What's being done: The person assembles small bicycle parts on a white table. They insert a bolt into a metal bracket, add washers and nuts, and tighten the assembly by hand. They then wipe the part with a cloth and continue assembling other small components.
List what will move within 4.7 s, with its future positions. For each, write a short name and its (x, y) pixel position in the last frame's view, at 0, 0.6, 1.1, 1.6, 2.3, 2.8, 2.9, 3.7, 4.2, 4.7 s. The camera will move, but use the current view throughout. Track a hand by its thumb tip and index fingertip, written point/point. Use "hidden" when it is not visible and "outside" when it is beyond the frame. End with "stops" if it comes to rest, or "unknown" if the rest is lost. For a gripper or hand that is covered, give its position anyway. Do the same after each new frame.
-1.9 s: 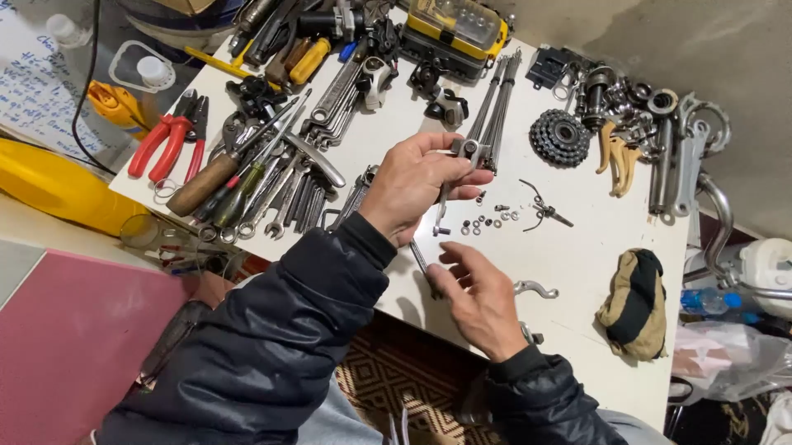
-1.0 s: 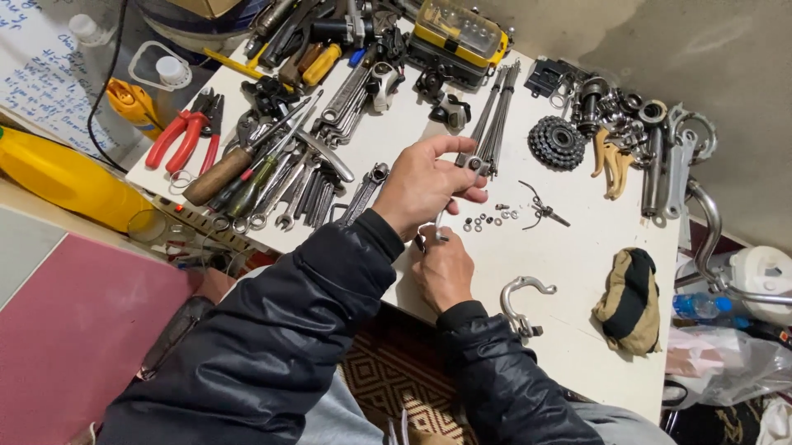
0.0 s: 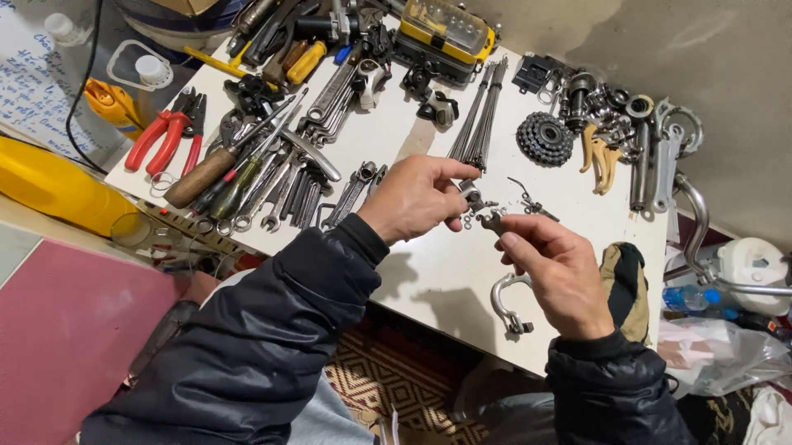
silver Y-shaped brake caliper arm: (468, 195) (476, 218) (480, 222) (489, 220) (455, 213) (461, 221) (465, 225) (478, 269) (483, 279) (499, 292)
small dark open-end wrench: (497, 226) (503, 232) (505, 236) (514, 236) (566, 256) (569, 255) stops
left hand: (455, 209)/(476, 176) (462, 219)/(489, 199) (465, 226)/(492, 208) (475, 224)/(500, 205) (475, 179)/(472, 165) (477, 184)/(476, 183) (477, 186)/(479, 191) (478, 238)/(474, 242) (479, 264)/(467, 243) (494, 298)/(489, 287)
right hand: (506, 239)/(499, 222) (506, 237)/(501, 221) (504, 242)/(501, 227) (510, 242)/(511, 228) (567, 259)/(568, 246) (536, 244)/(538, 222) (507, 263)/(505, 235) (511, 281)/(503, 269) (508, 283)/(500, 269) (497, 279)/(485, 263)

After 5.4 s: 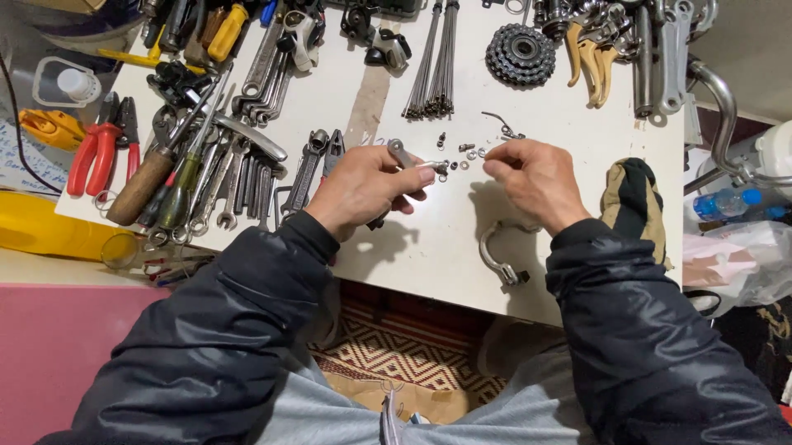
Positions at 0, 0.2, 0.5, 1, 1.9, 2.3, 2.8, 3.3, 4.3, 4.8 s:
silver Y-shaped brake caliper arm: (403, 171) (399, 159) (392, 152) (387, 152) (387, 150) (394, 153) (400, 153) (409, 154) (450, 150) (471, 160)
small silver adjuster bolt: (467, 147) (467, 147) (467, 147) (467, 147) (467, 147) (467, 144) (467, 140) (476, 127) (527, 156) (526, 162)
left hand: (438, 171)/(429, 176) (429, 153)/(423, 152) (425, 133)/(422, 135) (419, 118)/(422, 127) (416, 115)/(423, 126) (425, 117)/(430, 126) (428, 116)/(437, 130) (436, 120)/(445, 137) (489, 168)/(491, 134) (506, 185)/(511, 151)
right hand: (487, 164)/(486, 157) (489, 148)/(486, 143) (463, 137)/(458, 131) (449, 135)/(443, 126) (470, 118)/(463, 115) (459, 134)/(449, 128) (468, 146)/(465, 135) (477, 127)/(478, 125) (541, 162)/(540, 141) (537, 168)/(538, 147)

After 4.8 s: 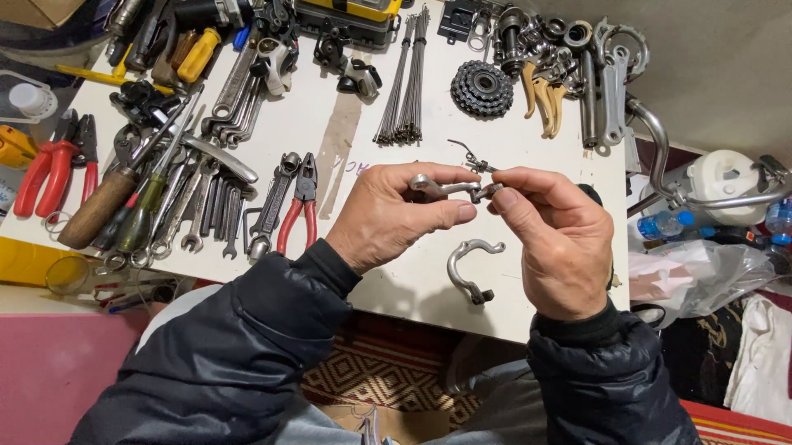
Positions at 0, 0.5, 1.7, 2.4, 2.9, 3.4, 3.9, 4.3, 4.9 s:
silver Y-shaped brake caliper arm: (441, 188) (447, 196) (452, 209) (452, 206) (453, 205) (455, 208) stops
small silver adjuster bolt: (490, 190) (488, 202) (489, 215) (488, 211) (493, 209) (489, 214) stops
left hand: (472, 211)/(476, 180) (476, 218)/(477, 192) (480, 220)/(482, 192) (480, 218)/(481, 189) (481, 218)/(482, 189) (480, 218)/(483, 191) stops
right hand: (499, 196)/(500, 177) (500, 203)/(498, 193) (500, 191)/(498, 236) (505, 205)/(496, 210) (502, 211)/(494, 193) (498, 196)/(494, 238) (507, 204)/(497, 218) (497, 211)/(499, 201) (504, 205)/(497, 224)

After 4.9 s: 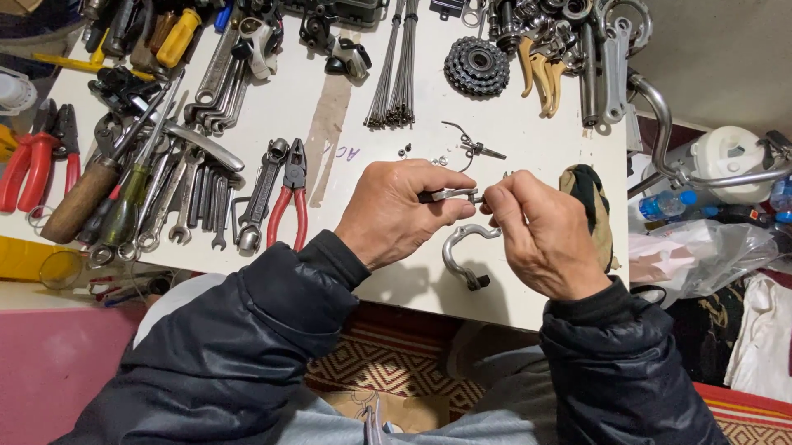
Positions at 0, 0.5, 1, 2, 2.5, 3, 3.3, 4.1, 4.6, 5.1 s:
right hand: (494, 187)/(488, 207) (494, 198)/(487, 195) (486, 200)/(483, 190) (490, 189)/(484, 226) (486, 205)/(486, 192) (500, 179)/(485, 196) (488, 207)/(491, 196) (488, 197)/(486, 212) (489, 209)/(488, 199) (490, 208)/(488, 190)

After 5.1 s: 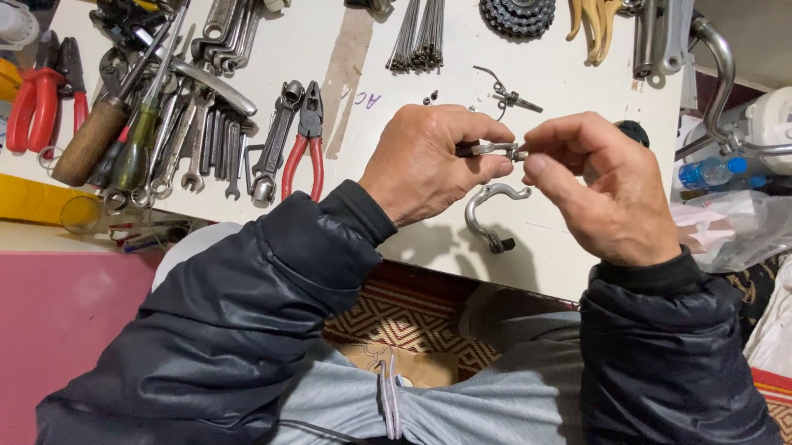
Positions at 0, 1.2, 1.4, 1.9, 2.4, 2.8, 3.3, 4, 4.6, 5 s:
silver Y-shaped brake caliper arm: (486, 148) (486, 148) (484, 145) (484, 149) (485, 149) (490, 143) (479, 151) (505, 176) (545, 159) (494, 162)
tan and black striped cloth: (632, 133) (632, 133) (632, 133) (632, 133) (632, 133) (632, 133) (625, 181) (585, 172) (565, 191) (587, 186)
small silver adjuster bolt: (521, 155) (515, 155) (515, 151) (513, 155) (515, 154) (520, 149) (534, 145) (568, 164) (560, 162) (554, 160)
left hand: (508, 164)/(511, 141) (509, 164)/(509, 141) (510, 162)/(508, 137) (508, 166)/(508, 141) (509, 165)/(509, 142) (513, 155)/(512, 134) (515, 149)/(510, 147) (551, 165)/(549, 173) (558, 169)/(570, 154) (536, 158)/(536, 172)
right hand: (530, 162)/(528, 142) (523, 157)/(523, 161) (525, 144)/(523, 173) (524, 155)/(523, 164) (520, 157)/(519, 157) (533, 143)/(524, 154) (605, 191)/(642, 171) (655, 165)/(660, 153) (601, 149)/(599, 135) (644, 154)/(643, 138)

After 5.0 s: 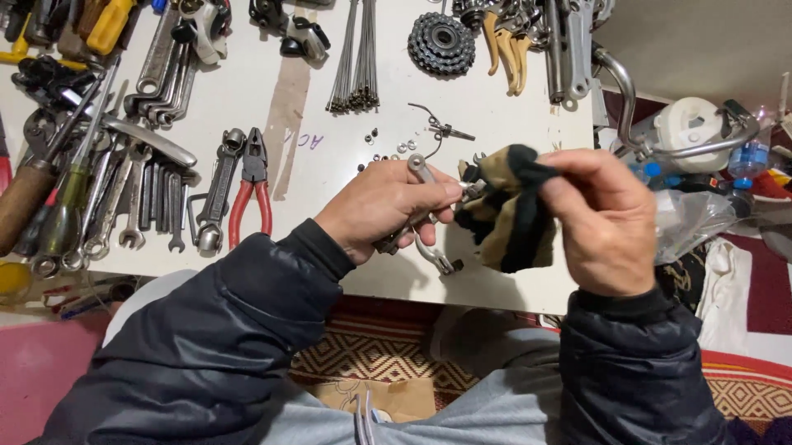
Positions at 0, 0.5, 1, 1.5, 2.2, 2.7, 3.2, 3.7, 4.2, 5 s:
silver Y-shaped brake caliper arm: (423, 195) (411, 186) (374, 160) (194, 93) (61, 97) (67, 100) (42, 103) (65, 105) (43, 103) (82, 107)
tan and black striped cloth: (510, 208) (621, 153) (551, 173) stops
small silver adjuster bolt: (475, 189) (462, 162) (417, 122) hidden hidden hidden hidden hidden hidden (71, 7)
left hand: (459, 189)/(463, 200) (452, 161)/(462, 165) (399, 118)/(405, 146) (183, 22)/(210, 57) (9, 20)/(65, 54) (16, 17)/(63, 58) outside/(61, 46) (12, 46)/(79, 27) outside/(63, 40) (19, 37)/(103, 20)
right hand: (549, 177)/(546, 164) (726, 124)/(747, 120) (502, 177)/(504, 166) (364, 206)/(365, 202) (257, 256)/(260, 252) (247, 242)/(243, 230) (193, 231)/(213, 220) (202, 239)/(204, 211) (214, 208)/(229, 210) (200, 163)/(214, 171)

